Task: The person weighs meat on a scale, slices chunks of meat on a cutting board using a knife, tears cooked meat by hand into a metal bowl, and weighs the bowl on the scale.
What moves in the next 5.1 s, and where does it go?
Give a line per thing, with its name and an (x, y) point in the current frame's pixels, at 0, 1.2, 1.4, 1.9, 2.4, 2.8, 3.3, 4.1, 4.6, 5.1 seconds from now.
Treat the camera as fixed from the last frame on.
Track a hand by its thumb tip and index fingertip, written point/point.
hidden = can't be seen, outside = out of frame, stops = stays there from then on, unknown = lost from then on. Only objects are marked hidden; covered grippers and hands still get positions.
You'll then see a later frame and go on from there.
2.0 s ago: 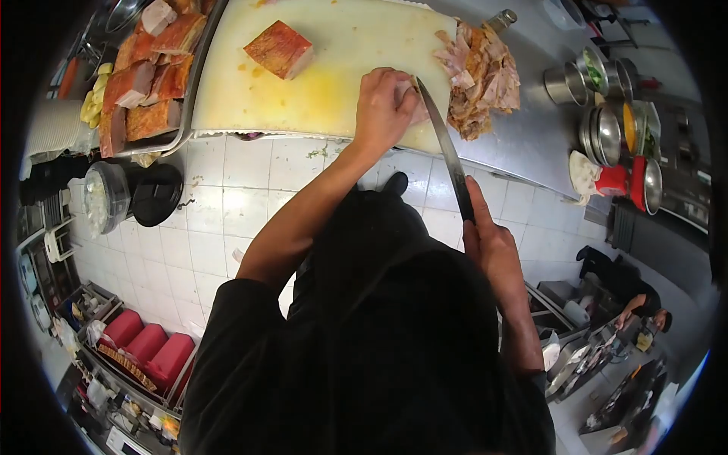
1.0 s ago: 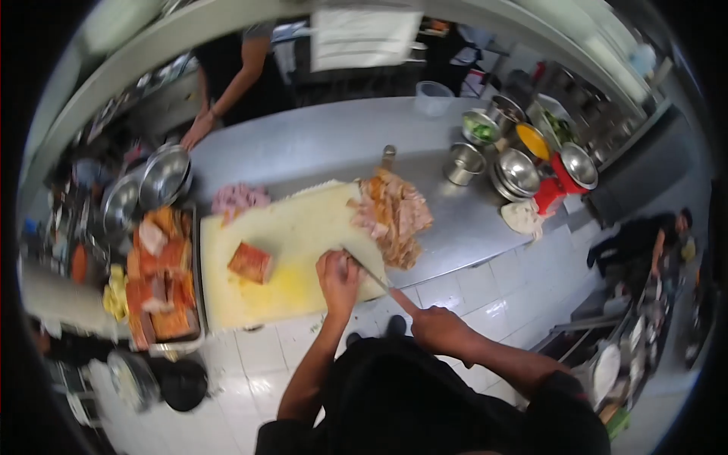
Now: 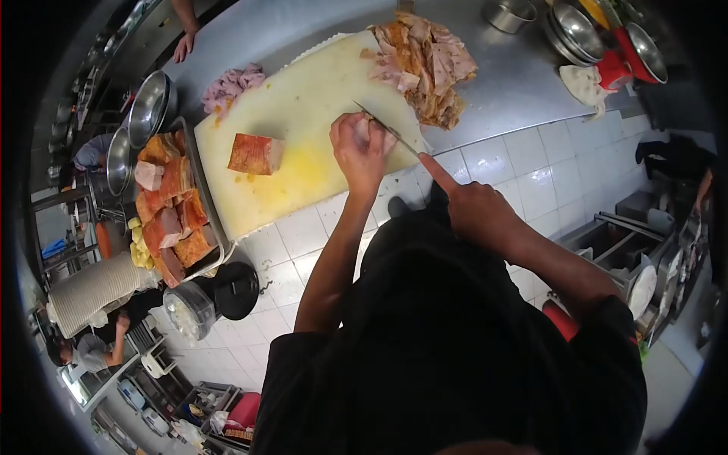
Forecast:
long knife with yellow handle: (419, 155) (458, 136) (451, 147) (417, 152) (419, 150) (432, 166) (427, 161) (496, 114) hidden hidden
small pale pork chunk: (373, 134) (361, 136) (346, 143) (238, 213) (156, 236) (132, 196) hidden hidden hidden hidden
roast pork block with orange skin: (256, 154) (256, 154) (256, 154) (256, 154) (256, 154) (256, 154) (259, 145) outside (650, 52) (642, 62)
left hand: (372, 123)/(361, 116) (384, 141)/(327, 124) (363, 153)/(324, 143) (231, 217)/(224, 198) (159, 234)/(150, 237) (143, 184)/(116, 197) (271, 159)/(244, 130) unknown
right hand: (460, 209)/(429, 156) (480, 173)/(466, 119) (478, 187)/(466, 139) (444, 173)/(419, 130) (447, 180)/(427, 138) (454, 195)/(437, 149) (456, 195)/(439, 148) (524, 144)/(498, 102) (576, 137)/(568, 85) (589, 126)/(578, 78)

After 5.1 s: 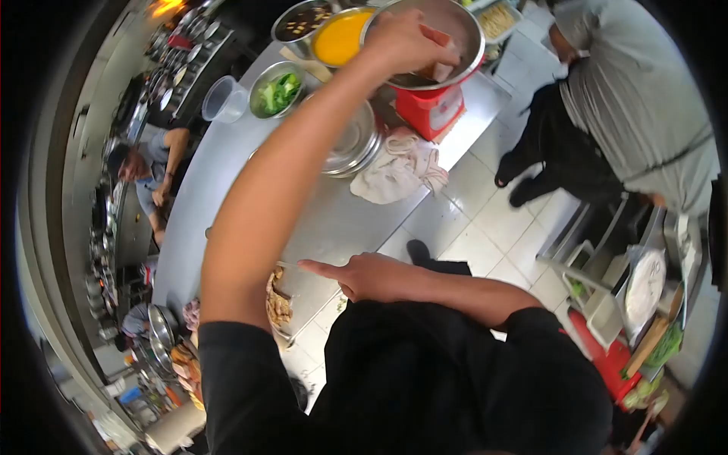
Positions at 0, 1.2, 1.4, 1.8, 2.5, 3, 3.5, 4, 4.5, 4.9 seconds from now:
long knife with yellow handle: hidden (326, 251) (330, 249) (336, 246) (316, 281) (287, 344) (293, 362) (273, 376) (254, 375) (249, 366)
roast pork block with orange skin: (435, 55) (436, 56) (437, 58) (436, 37) (204, 305) (247, 366) (247, 350) stops
left hand: (450, 64)/(424, 28) (400, 66)/(458, 29) (407, 65)/(462, 34) (420, 60)/(437, 14) (193, 336)/(195, 283) (237, 371)/(242, 358) (247, 357)/(243, 351) (237, 349)/(233, 345) stops
right hand: (353, 291)/(305, 261) (371, 282)/(329, 244) (376, 285)/(336, 246) (383, 284)/(342, 242) (342, 290)/(308, 268) (317, 350)/(285, 336) (314, 373)/(289, 354) (282, 386)/(261, 364) (254, 383)/(239, 359) (247, 373)/(233, 352)

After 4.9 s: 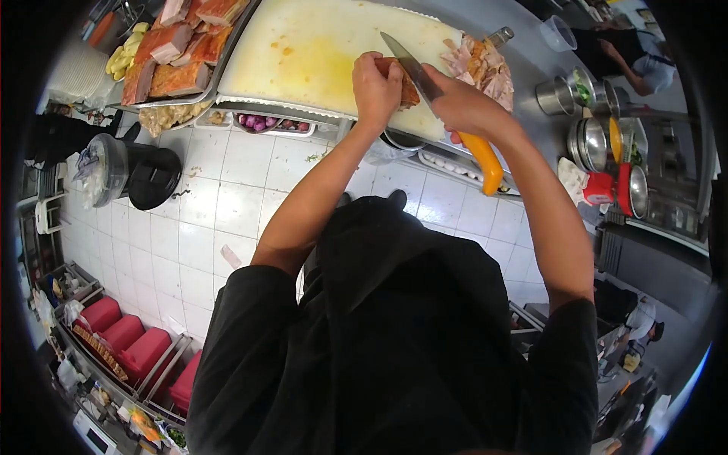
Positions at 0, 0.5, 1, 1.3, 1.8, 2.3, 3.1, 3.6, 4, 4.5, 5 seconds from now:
long knife with yellow handle: (444, 105) (445, 120) (444, 134) (439, 140) (427, 137) (432, 155) (496, 126) (533, 204) (562, 235) (578, 256) (576, 253)
roast pork block with orange skin: (398, 83) (398, 81) (396, 82) (396, 83) (393, 79) (394, 80) (387, 71) (428, 81) (610, 161) (637, 188) (627, 181)
left hand: (395, 65)/(380, 56) (398, 65)/(381, 56) (398, 67)/(381, 58) (398, 70)/(380, 60) (396, 66)/(378, 57) (395, 67)/(378, 58) (408, 90)/(368, 49) (434, 80)/(430, 70) (617, 170)/(614, 142) (634, 194)/(641, 176) (622, 187)/(632, 168)
right hand: (446, 107)/(429, 69) (454, 125)/(434, 85) (452, 140)/(439, 100) (443, 150)/(435, 109) (434, 149)/(428, 110) (433, 162)/(431, 121) (493, 133)/(505, 97) (527, 217)/(546, 189) (556, 253)/(569, 233) (572, 270)/(583, 251) (570, 268)/(578, 248)

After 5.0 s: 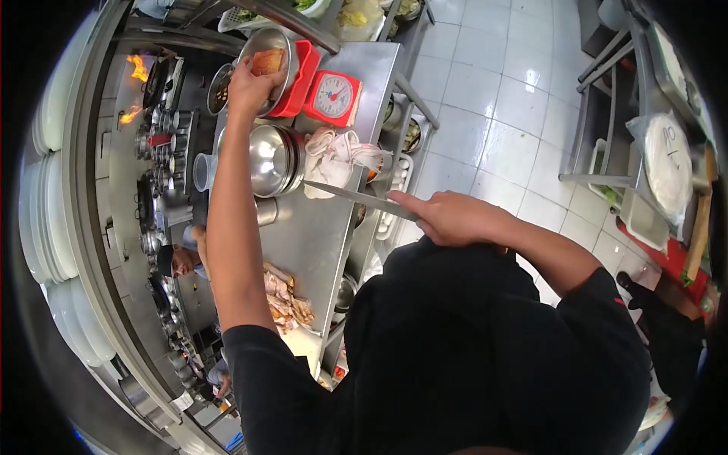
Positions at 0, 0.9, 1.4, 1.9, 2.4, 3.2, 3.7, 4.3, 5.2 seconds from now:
long knife with yellow handle: (398, 210) (312, 308) (273, 408) (288, 434) (285, 439) (257, 419) (239, 370) (246, 309) (217, 341)
roast pork block with orange skin: (268, 65) (256, 59) (243, 334) (293, 409) (292, 397) hidden hidden hidden hidden
steel mixing bowl: (264, 72) (264, 72) (264, 72) (264, 72) (264, 72) (264, 72) (264, 72) (264, 72) (276, 13)
left hand: (281, 72)/(249, 59) (276, 55)/(255, 51) (255, 334)/(238, 341) (295, 405)/(297, 411) (288, 389)/(288, 399) (272, 353)/(262, 353) (276, 315)/(269, 318) (271, 312)/(258, 310) (290, 286)/(273, 277)
right hand: (426, 222)/(395, 193) (416, 240)/(386, 212) (347, 297)/(314, 286) (332, 364)/(314, 350) (334, 369)/(314, 358) (329, 349)/(309, 328) (325, 292)/(308, 269) (314, 253)/(293, 239) outside

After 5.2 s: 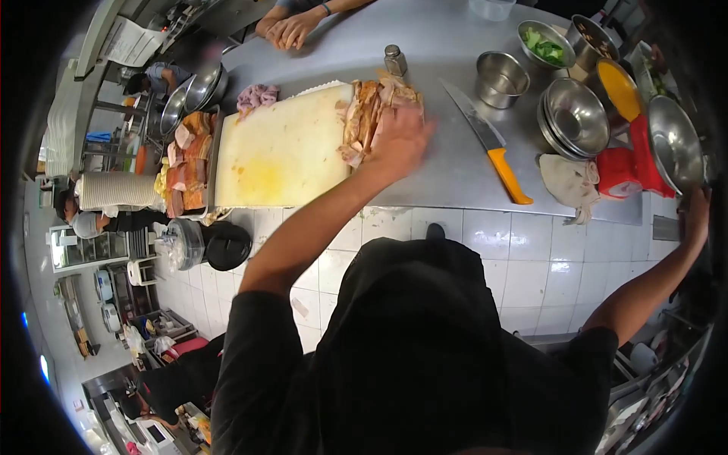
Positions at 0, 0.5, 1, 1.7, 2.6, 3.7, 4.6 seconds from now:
steel mixing bowl: (676, 144) (495, 179) (478, 160) (479, 141) (466, 148) stops
handful of browned pork trimmings: hidden hidden (371, 97) (365, 100) (447, 122) (471, 124) (471, 124)
handful of pink pork trimmings: hidden hidden hidden hidden (382, 115) (372, 105) (494, 139)
left hand: (425, 148)/(432, 122) (422, 141)/(427, 132) (416, 119)/(368, 89) (395, 115)/(380, 90) (488, 144)/(476, 123) (381, 108)/(368, 87) (417, 115)/(363, 83)
right hand: (694, 185)/(691, 183) (537, 182)/(533, 165) (516, 155)/(515, 143) (516, 136)/(514, 125) (501, 151)/(499, 136) (502, 151)/(501, 134) (501, 159)/(503, 140)

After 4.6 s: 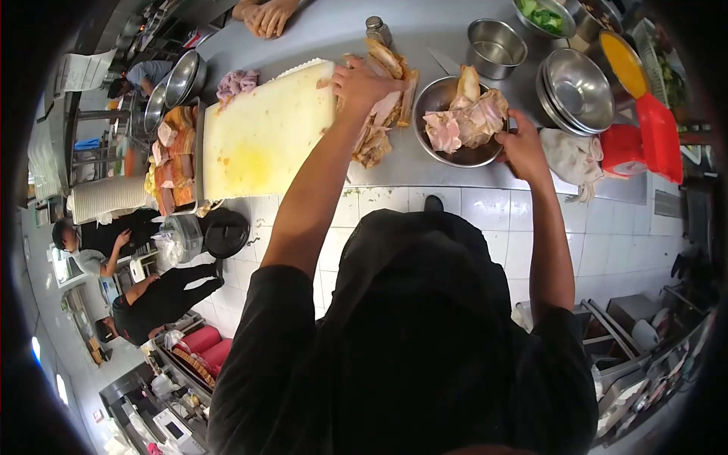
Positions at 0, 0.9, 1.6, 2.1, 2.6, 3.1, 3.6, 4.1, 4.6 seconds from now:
handful of long pork strips: (384, 59) (384, 52) (343, 58) (442, 80) (458, 121) stops
handful of pork skin strips: hidden hidden (403, 76) (403, 76) (403, 76) (394, 71) (379, 64) (396, 59) (439, 91)
left hand: (405, 89)/(345, 58) (410, 65)/(358, 56) (361, 63)/(341, 43) (469, 107)/(437, 61) (425, 128)/(382, 80) (412, 102)/(403, 65) (382, 70)/(379, 56) (404, 65)/(396, 38) (447, 100)/(432, 80)

